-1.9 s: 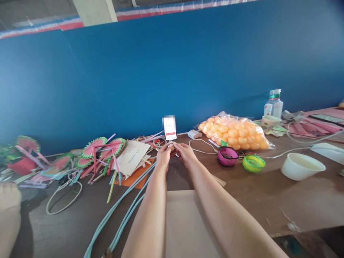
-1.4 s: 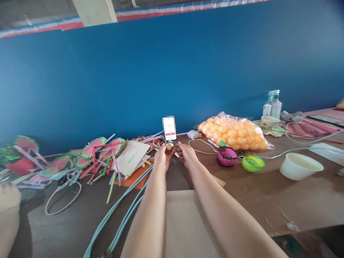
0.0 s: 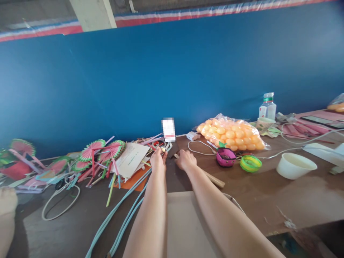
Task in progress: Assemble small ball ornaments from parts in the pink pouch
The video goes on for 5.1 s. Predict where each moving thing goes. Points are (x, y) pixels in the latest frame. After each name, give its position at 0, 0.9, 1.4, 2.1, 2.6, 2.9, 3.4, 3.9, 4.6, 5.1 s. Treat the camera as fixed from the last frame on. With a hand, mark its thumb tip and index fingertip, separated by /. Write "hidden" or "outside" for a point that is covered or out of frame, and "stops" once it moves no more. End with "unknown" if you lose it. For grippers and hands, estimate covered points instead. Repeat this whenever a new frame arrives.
wooden-handled hammer: (202, 173) (191, 161) (191, 161) (193, 161) (192, 160) (192, 160) (192, 160) (192, 160) (197, 162) (200, 170)
right hand: (177, 158)/(180, 154) (174, 149)/(169, 143) (174, 148)/(170, 142) (174, 149)/(170, 143) (174, 149)/(170, 142) (173, 149)/(169, 143) (175, 149)/(171, 142) (175, 149)/(171, 142) (179, 150)/(176, 144) (179, 155)/(178, 151)

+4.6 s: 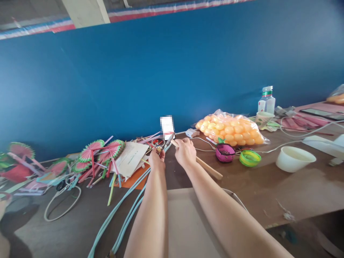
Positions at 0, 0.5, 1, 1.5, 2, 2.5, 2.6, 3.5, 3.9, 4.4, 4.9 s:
small ball ornament: (159, 150) (160, 150) (168, 148) stops
wooden-handled hammer: (196, 159) (200, 166) stops
left hand: (154, 147)/(156, 148) (156, 147)/(157, 148) (165, 145)/(166, 144) (168, 145)/(168, 144) (168, 145)/(168, 145) (165, 145)/(166, 146) stops
right hand: (178, 147)/(175, 142) (179, 152)/(177, 148) (171, 143)/(168, 145) (169, 146)/(169, 145) (169, 145)/(170, 145) (174, 142)/(173, 144) (175, 142)/(174, 144) unknown

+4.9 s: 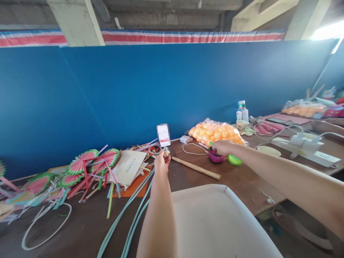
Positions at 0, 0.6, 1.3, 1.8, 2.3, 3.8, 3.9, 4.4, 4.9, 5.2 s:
right hand: (221, 154)/(218, 155) (196, 145)/(199, 145) (171, 150)/(173, 149) (171, 149)/(173, 149) (170, 150)/(171, 149) (169, 152)/(170, 153) stops

